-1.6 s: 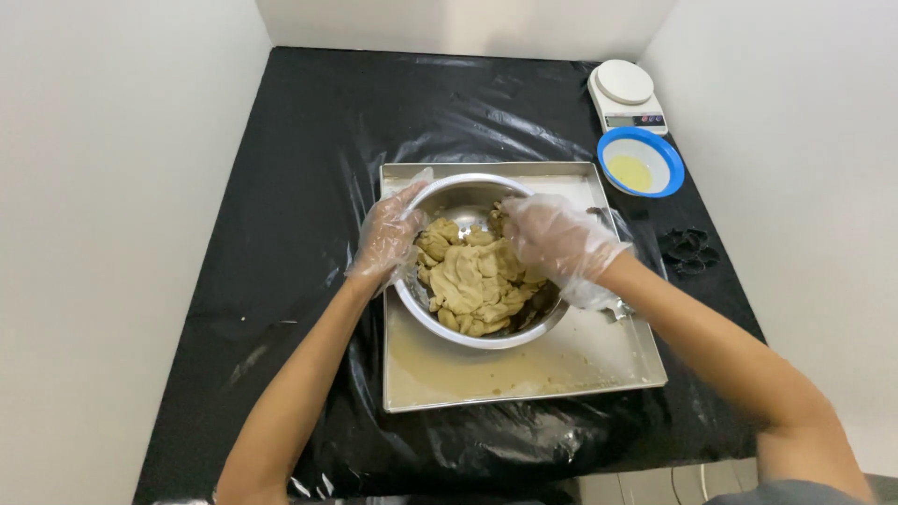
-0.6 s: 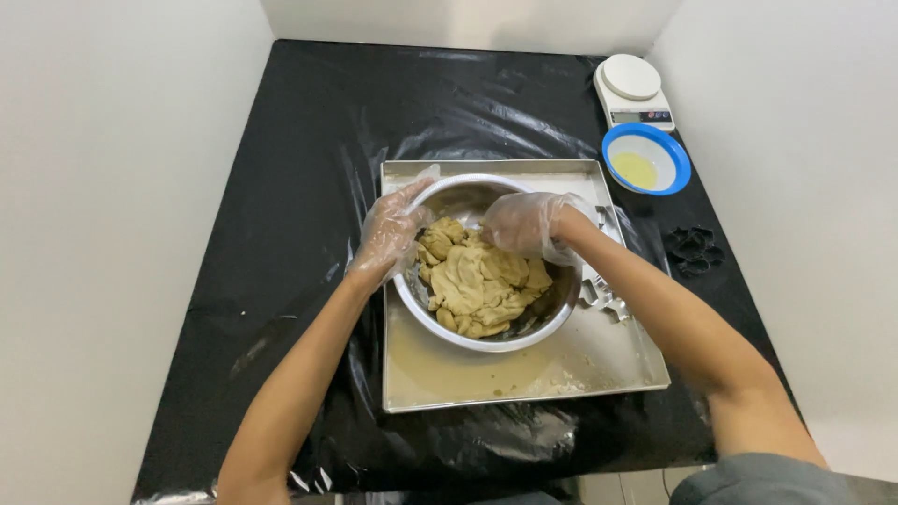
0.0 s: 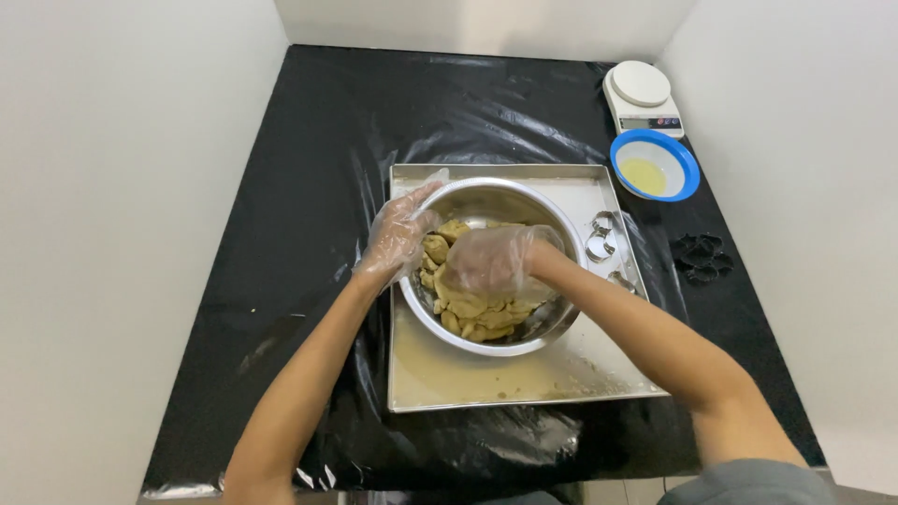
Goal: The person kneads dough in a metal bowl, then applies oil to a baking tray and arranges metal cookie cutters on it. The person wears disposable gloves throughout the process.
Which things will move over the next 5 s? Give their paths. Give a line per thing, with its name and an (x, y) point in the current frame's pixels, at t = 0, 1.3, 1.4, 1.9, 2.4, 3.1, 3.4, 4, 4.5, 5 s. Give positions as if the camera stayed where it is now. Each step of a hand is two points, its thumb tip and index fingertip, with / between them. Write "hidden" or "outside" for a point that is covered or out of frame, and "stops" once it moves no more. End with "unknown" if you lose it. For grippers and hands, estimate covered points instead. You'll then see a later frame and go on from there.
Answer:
steel mixing bowl: (491, 267) (493, 269) (493, 271) (466, 250) (308, 232) stops
pale yellow dough: (477, 292) (488, 282) (488, 282) (460, 264) (314, 250) stops
square metal baking tray: (518, 282) (518, 282) (518, 282) (518, 282) (518, 282) (518, 282) (518, 282) (519, 262) (520, 269) (514, 275)
left hand: (442, 222)/(442, 185) (434, 266)/(408, 225) (433, 265)/(409, 224) (398, 256)/(362, 207) (211, 228)/(168, 217) (258, 230)/(203, 209) (407, 271)/(389, 225) (523, 380)/(518, 380) (541, 361)/(530, 340) (525, 236)/(512, 204)
right hand: (468, 287)/(470, 284) (543, 272)/(561, 219) (548, 269)/(561, 218) (534, 241)/(542, 179) (383, 180)/(369, 157) (399, 181)/(406, 158) (523, 185)/(520, 170) (628, 213)/(622, 206) (634, 209)/(634, 203) (647, 139)/(648, 145)

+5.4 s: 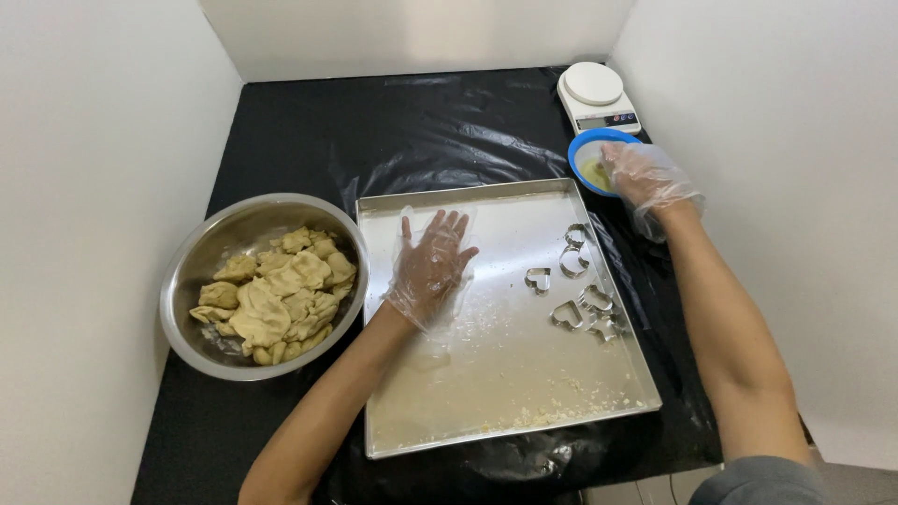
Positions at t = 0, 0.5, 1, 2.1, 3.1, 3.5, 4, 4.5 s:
blue-rimmed oil bowl: (609, 163) (609, 163) (611, 164) (632, 201) stops
left hand: (495, 260)/(480, 228) (478, 251)/(460, 216) (464, 247)/(447, 211) (436, 233)/(440, 205) (424, 223)/(460, 219) (421, 223)/(464, 227) stops
right hand: (612, 164)/(612, 150) (594, 169)/(607, 171) (597, 195)/(604, 189) (620, 235)/(624, 223) (675, 194)/(671, 190) (652, 181)/(647, 189) (640, 174)/(645, 182) (593, 219)/(593, 209)

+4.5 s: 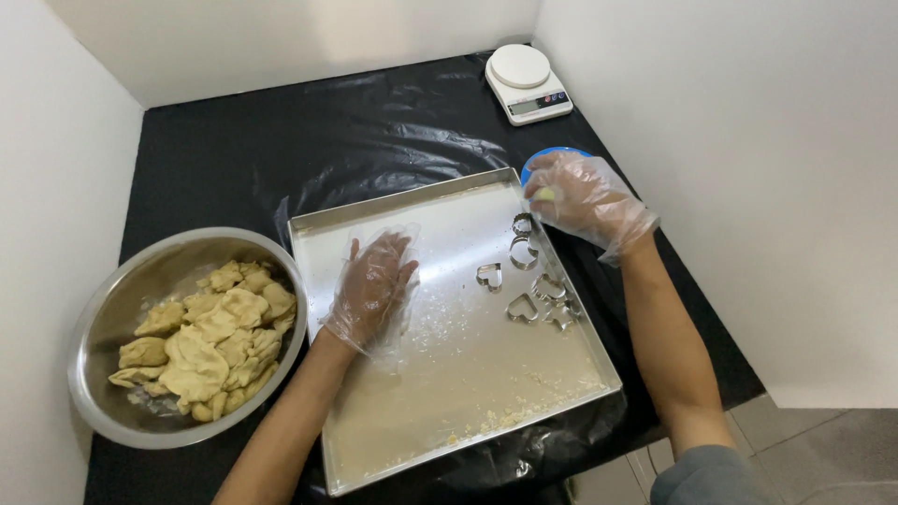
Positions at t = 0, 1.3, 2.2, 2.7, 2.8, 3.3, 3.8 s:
ridged metal cookie cutter: (523, 224) (509, 259) (500, 411) stops
crescent metal cookie cutter: (523, 252) (523, 252) (523, 252) (523, 252) (522, 252) (490, 255) (480, 257)
left hand: (356, 236)/(405, 235) (362, 239)/(408, 232) (363, 241)/(402, 232) (366, 245)/(400, 233) (363, 245)/(400, 234) (364, 245)/(399, 234) (392, 251)/(417, 241)
right hand: (531, 208)/(530, 197) (515, 274)/(515, 258) (497, 380)/(503, 380) (541, 261)/(546, 241) (543, 262)/(547, 252) (507, 232)/(510, 223) (491, 264)/(476, 246)

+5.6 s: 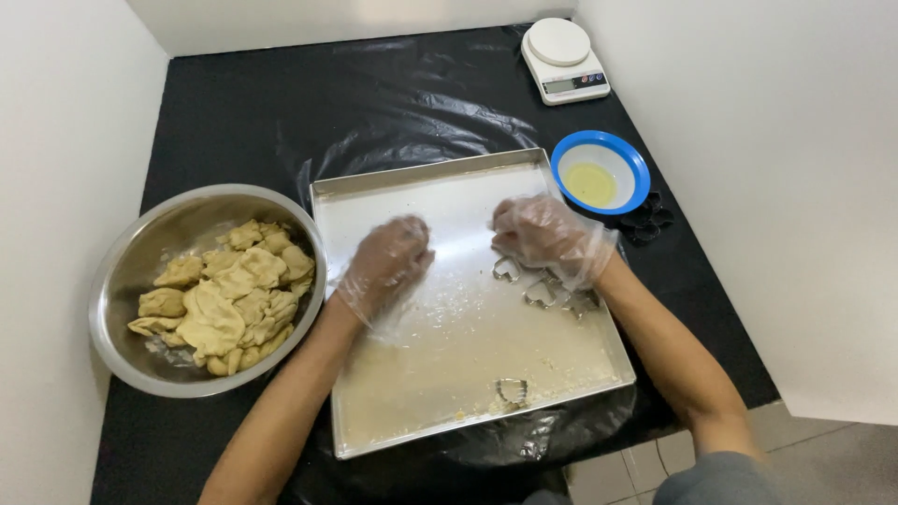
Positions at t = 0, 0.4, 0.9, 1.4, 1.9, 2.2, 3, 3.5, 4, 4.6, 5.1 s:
crescent metal cookie cutter: hidden (444, 244) (457, 250) (472, 252) (463, 239) (466, 243) (485, 232) (489, 242) stops
star metal cookie cutter: (579, 302) (579, 302) (579, 302) (579, 302) (579, 302) (579, 302) (579, 302) (579, 302) (578, 299) (526, 240) (526, 239)
left hand: (438, 266)/(417, 238) (461, 247)/(465, 229) (453, 244)/(458, 250) (477, 256)/(465, 249) (468, 243)/(466, 221) (457, 248)/(467, 220) (430, 234)/(438, 199) (434, 241)/(446, 222) stops
right hand: (494, 239)/(494, 233) (489, 251)/(494, 252) (468, 252)/(462, 237) (474, 240)/(469, 247) (465, 240)/(463, 241) (480, 241)/(473, 242) (493, 249)/(490, 242) (565, 274)/(579, 265) (568, 276)/(589, 267) (536, 245)/(547, 233) (556, 280)/(557, 265)

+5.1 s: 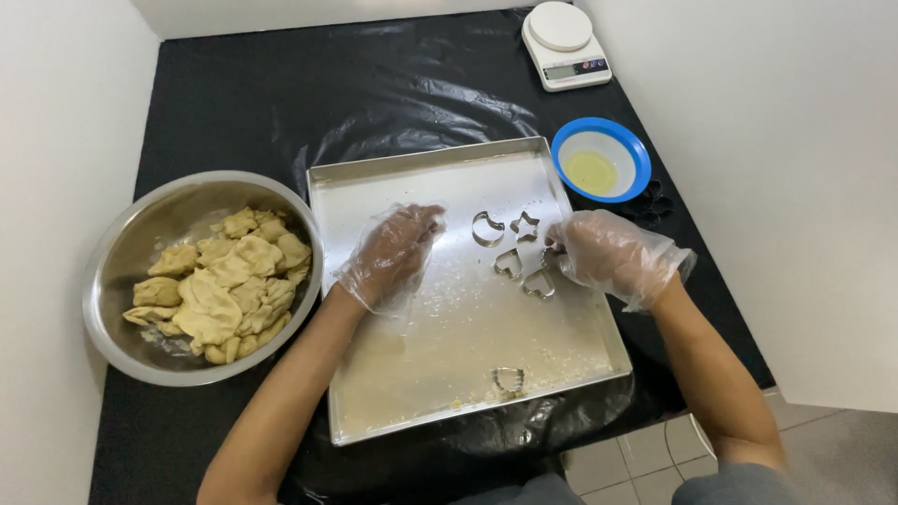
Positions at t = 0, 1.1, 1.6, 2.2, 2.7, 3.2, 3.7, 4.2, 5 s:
heart metal cookie cutter: (537, 283) (513, 317) (497, 307) (497, 307) (491, 301) (465, 316) (490, 330) (507, 345) (532, 365)
scalloped metal cookie cutter: (556, 255) hidden hidden (522, 310) (520, 308) hidden hidden hidden (571, 348)
right hand: (553, 268)/(555, 252) (531, 316)/(515, 309) (534, 310)/(524, 304) (505, 276)/(501, 281) (519, 304)/(504, 292) (480, 328)/(469, 327) (502, 323)/(491, 315) (495, 347)/(487, 337) (570, 158)/(570, 149)

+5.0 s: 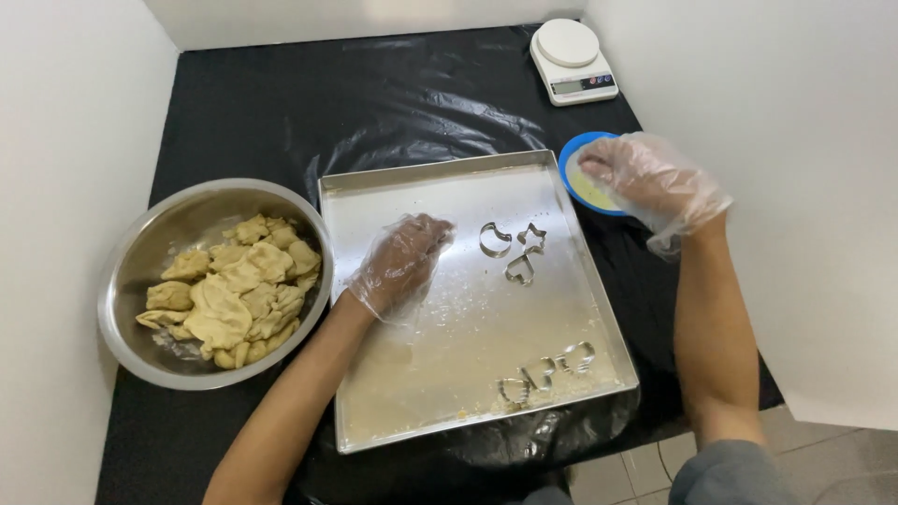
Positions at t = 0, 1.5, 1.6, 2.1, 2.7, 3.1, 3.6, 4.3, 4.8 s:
left hand: (448, 239)/(461, 231) (400, 167)/(447, 176) (402, 159)/(454, 170) (396, 163)/(472, 149) (351, 157)/(415, 130) (359, 151)/(439, 121) (379, 151)/(485, 137) (384, 154)/(490, 146) (381, 149)/(497, 144)
right hand: (579, 172)/(578, 163) (602, 139)/(606, 136) (603, 137)/(619, 131) (471, 241)/(437, 196) (442, 305)/(408, 261) (447, 264)/(439, 192) (453, 254)/(448, 167) (449, 281)/(442, 192) (456, 263)/(463, 170)

